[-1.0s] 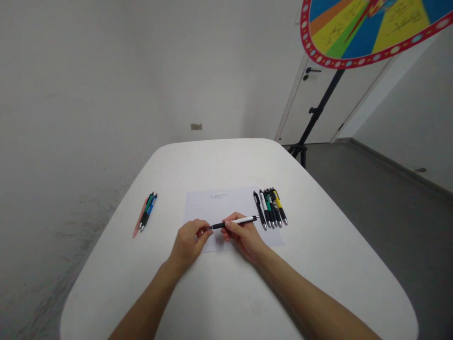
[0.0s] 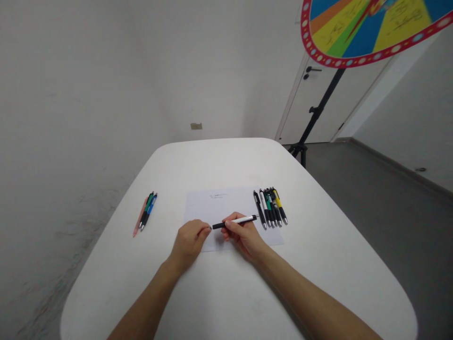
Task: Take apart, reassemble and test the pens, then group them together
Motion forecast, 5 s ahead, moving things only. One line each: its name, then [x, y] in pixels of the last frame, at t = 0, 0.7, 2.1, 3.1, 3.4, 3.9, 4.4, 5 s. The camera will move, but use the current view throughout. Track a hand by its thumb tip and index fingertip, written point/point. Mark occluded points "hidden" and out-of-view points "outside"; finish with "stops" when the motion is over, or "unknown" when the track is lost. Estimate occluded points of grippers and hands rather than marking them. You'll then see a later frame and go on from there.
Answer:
white pen barrel: [240, 220] [243, 218] [247, 215] stops
black rubber pen grip: [218, 226] [222, 222] [230, 221] stops
silver pen tip cone: [211, 228] [207, 225] [211, 227] [197, 218] hidden hidden hidden [201, 223]
left hand: [208, 227]/[209, 234] [206, 226]/[208, 227] [208, 227]/[211, 228] [197, 218]/[195, 225] [196, 220]/[194, 226] [197, 223]/[196, 226] [199, 222]/[199, 224] [205, 222]/[204, 216]
right hand: [224, 222]/[227, 223] [228, 218]/[230, 221] [227, 222]/[235, 219] stops

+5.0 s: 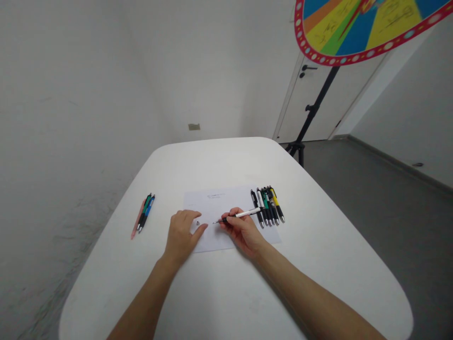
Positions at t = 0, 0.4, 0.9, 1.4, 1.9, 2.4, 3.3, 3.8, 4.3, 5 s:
thin ink refill: hidden hidden [214, 223] [219, 218] [219, 219] [219, 219] [212, 224] [200, 213] [207, 219] [205, 218]
small metal pen spring: [217, 222] [213, 224] [210, 225] [205, 221] [202, 220] stops
left hand: [203, 222]/[201, 217] [208, 225]/[210, 224] [205, 225]/[207, 228] [202, 225]/[201, 230] [199, 226]/[199, 232] [199, 224]/[197, 229] [205, 225]/[207, 227] [187, 217]/[188, 219] [207, 232]/[208, 238] [206, 235]/[207, 242]

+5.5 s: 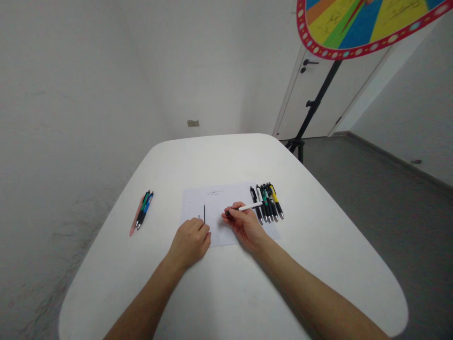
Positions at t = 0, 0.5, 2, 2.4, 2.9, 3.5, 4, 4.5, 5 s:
white pen barrel: [246, 207] [239, 213] [237, 209] [238, 209] [237, 209] [238, 206] [235, 209] [236, 208] [239, 204]
black rubber pen grip: [231, 212] [221, 221] [210, 215] [210, 217] [210, 217] stops
left hand: [207, 231]/[206, 237] [211, 230]/[212, 226] [204, 223]/[208, 221] [209, 224]/[211, 227] [212, 227]/[213, 228] [211, 228]/[213, 228] [211, 227]/[212, 228] [218, 236]/[220, 226] [219, 237]/[221, 224]
right hand: [229, 210]/[235, 208] [222, 221]/[225, 217] [229, 208]/[233, 210] [229, 209]/[233, 210] [229, 209]/[233, 209] [224, 213]/[229, 210] [224, 215]/[226, 211] [225, 214]/[227, 210] [228, 211]/[230, 203]

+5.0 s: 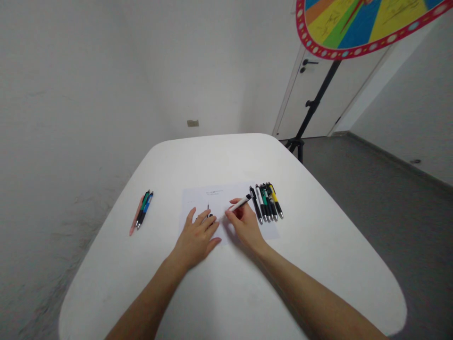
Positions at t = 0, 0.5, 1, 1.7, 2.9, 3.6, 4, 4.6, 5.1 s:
white pen barrel: [239, 204] [229, 205] [225, 209] [226, 211] [225, 210] [229, 209] [226, 210] [241, 196] [242, 199]
left hand: [219, 237]/[221, 224] [208, 226]/[210, 222] [185, 215]/[187, 213] [180, 214]/[182, 212] [170, 219]/[171, 217] [201, 221]/[202, 218] [218, 231]/[218, 221] [215, 225]/[218, 225] [219, 228]/[220, 231]
right hand: [228, 211]/[229, 203] [226, 218]/[227, 200] [227, 220]/[224, 215] [231, 215]/[230, 216] [221, 221]/[232, 225] [230, 219]/[233, 222] [232, 219]/[229, 213] [236, 205]/[236, 193] unknown

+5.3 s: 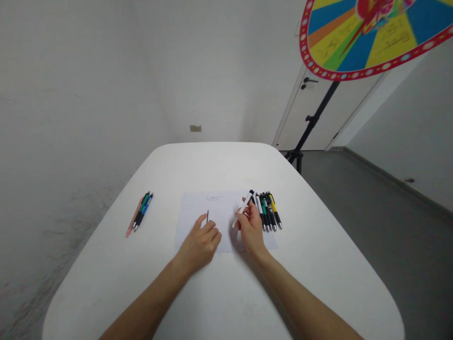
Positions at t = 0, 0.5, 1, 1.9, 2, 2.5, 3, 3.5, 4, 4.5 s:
white pen barrel: [243, 208] [243, 208] [239, 210] [230, 216] [230, 217] [237, 214] [236, 214] [232, 218] stops
left hand: [218, 237]/[218, 241] [220, 238]/[219, 242] [213, 232]/[220, 236] [213, 229]/[213, 233] [214, 229]/[211, 232] [212, 228]/[208, 225] [211, 228]/[211, 228] [211, 226]/[208, 227] [210, 226]/[209, 225] [213, 228]/[212, 226]
right hand: [238, 212]/[240, 201] [238, 212]/[241, 200] [234, 213]/[238, 203] [225, 220]/[231, 215] [223, 221]/[230, 217] [232, 213]/[236, 211] [231, 215]/[236, 212] [231, 215]/[235, 213] [229, 215]/[234, 215] [224, 220]/[227, 220]

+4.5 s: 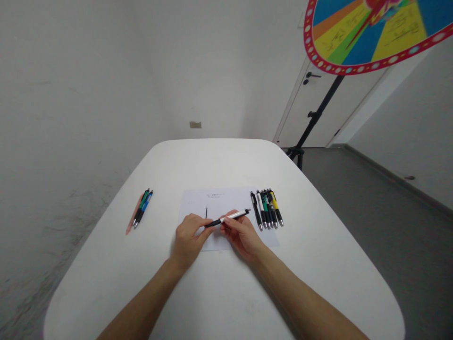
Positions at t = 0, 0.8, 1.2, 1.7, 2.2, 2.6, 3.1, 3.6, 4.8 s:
white pen barrel: [234, 216] [236, 215] [237, 213] [238, 213] [240, 211] [243, 210] [243, 210] [243, 210] [239, 213]
black rubber pen grip: [215, 223] [219, 218] [223, 214] [223, 214] [225, 212] [230, 208] [231, 209] [230, 209] [227, 212]
thin ink refill: [207, 212] [207, 212] [206, 219] [218, 226] [220, 229] [216, 220] [205, 212] [207, 213] [218, 214]
left hand: [213, 225]/[212, 224] [213, 223]/[207, 216] [206, 228]/[204, 226] [204, 227]/[206, 228] [204, 229]/[207, 230] [201, 222]/[206, 222] [189, 214]/[194, 216] [192, 215]/[196, 217] [202, 224]/[202, 226]
right hand: [225, 218]/[228, 218] [228, 214]/[231, 216] [231, 211]/[235, 214] [232, 211]/[235, 213] [234, 209]/[238, 211] [238, 207]/[241, 209] [238, 206]/[242, 208] [237, 207]/[241, 209] [233, 210]/[236, 211]

